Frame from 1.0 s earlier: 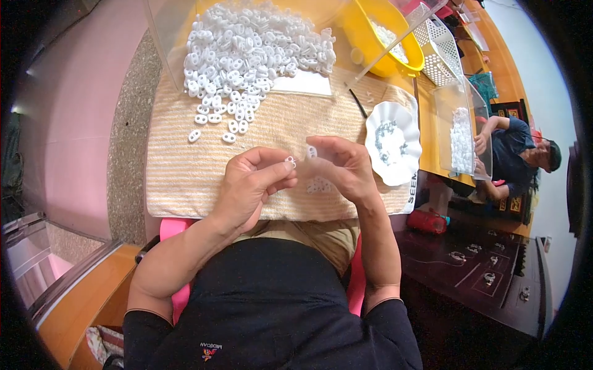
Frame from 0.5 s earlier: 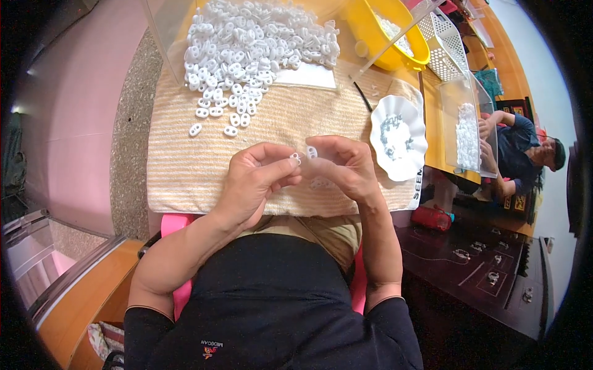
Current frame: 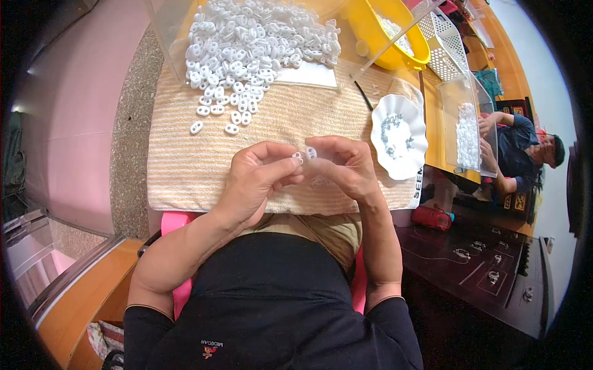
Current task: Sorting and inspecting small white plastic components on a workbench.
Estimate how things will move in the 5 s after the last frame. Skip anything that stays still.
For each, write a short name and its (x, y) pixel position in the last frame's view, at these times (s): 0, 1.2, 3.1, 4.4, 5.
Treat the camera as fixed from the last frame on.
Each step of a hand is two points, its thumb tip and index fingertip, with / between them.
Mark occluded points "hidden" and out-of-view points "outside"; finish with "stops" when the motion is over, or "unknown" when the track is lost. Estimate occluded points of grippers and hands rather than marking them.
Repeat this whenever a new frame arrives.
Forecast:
right hand: (312, 163)/(308, 143) (313, 167)/(307, 148) (406, 109)/(407, 101) (369, 161)/(365, 153) (357, 163)/(354, 157)

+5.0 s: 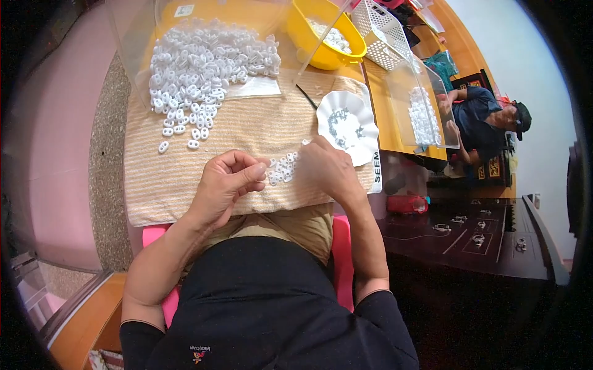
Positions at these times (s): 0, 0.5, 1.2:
left hand: (261, 168)/(257, 167) (271, 174)/(271, 171) (267, 172)/(268, 172)
right hand: (312, 159)/(308, 154) (276, 177)/(270, 171) (351, 137)/(351, 132)

